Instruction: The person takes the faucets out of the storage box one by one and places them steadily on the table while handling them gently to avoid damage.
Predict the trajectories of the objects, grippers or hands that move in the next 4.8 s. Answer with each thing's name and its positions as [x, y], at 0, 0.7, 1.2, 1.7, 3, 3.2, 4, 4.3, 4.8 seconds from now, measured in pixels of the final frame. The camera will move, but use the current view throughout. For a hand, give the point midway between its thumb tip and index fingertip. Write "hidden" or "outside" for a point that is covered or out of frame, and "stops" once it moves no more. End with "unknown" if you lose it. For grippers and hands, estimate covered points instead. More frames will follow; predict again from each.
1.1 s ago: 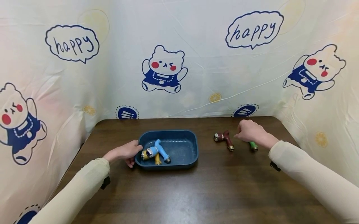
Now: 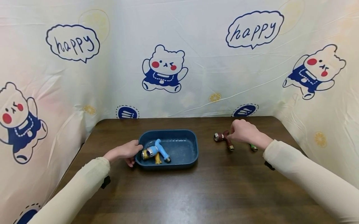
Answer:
right hand: [226, 138] [220, 139] [217, 138] [213, 138] [201, 136] [199, 136] [192, 140] [190, 140] [187, 141]

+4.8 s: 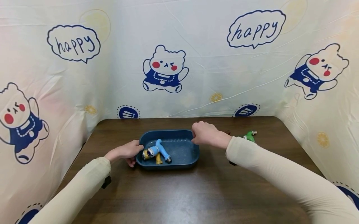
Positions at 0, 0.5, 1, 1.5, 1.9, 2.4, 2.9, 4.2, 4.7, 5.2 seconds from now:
right hand: [188, 142] [183, 143] [179, 144] [176, 144] [173, 145] [169, 146] [166, 146] [159, 150] [156, 152] [157, 153]

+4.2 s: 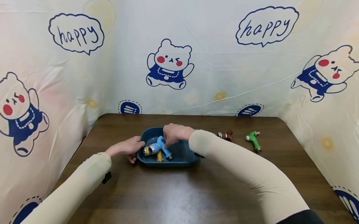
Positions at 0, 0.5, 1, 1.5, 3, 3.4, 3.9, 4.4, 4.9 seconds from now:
light blue faucet: [162, 146] [162, 146] [162, 146] [163, 146] [164, 147] [166, 146] [168, 145] stops

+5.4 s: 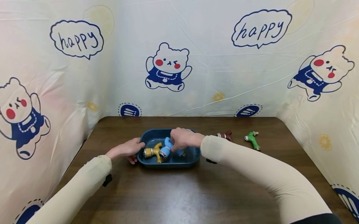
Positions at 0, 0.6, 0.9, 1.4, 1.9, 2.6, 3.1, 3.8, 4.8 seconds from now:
light blue faucet: [171, 147] [174, 147] [175, 147] [176, 145] [178, 145] [181, 145] [183, 144] [186, 144] [190, 144]
right hand: [168, 150] [170, 150] [171, 149] [173, 148] [175, 148] [179, 148] [181, 147] [184, 147] [188, 148]

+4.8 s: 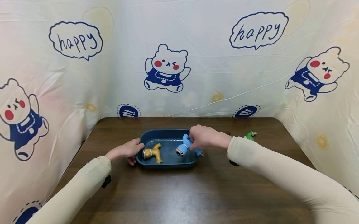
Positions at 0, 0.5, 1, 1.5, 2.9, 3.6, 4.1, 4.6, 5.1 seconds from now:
light blue faucet: [189, 145] [191, 145] [195, 146] [198, 146] [205, 147] [211, 149] [215, 150] [217, 152] [220, 156]
right hand: [187, 148] [188, 149] [193, 150] [195, 150] [203, 152] [210, 154] [213, 155] [216, 157] [219, 161]

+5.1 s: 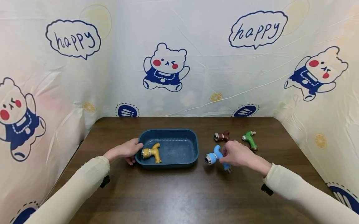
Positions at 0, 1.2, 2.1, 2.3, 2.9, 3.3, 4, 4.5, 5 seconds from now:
light blue faucet: [219, 156] [224, 164] [230, 166] [231, 167] stops
right hand: [219, 160] [223, 170] [229, 173] [231, 174] stops

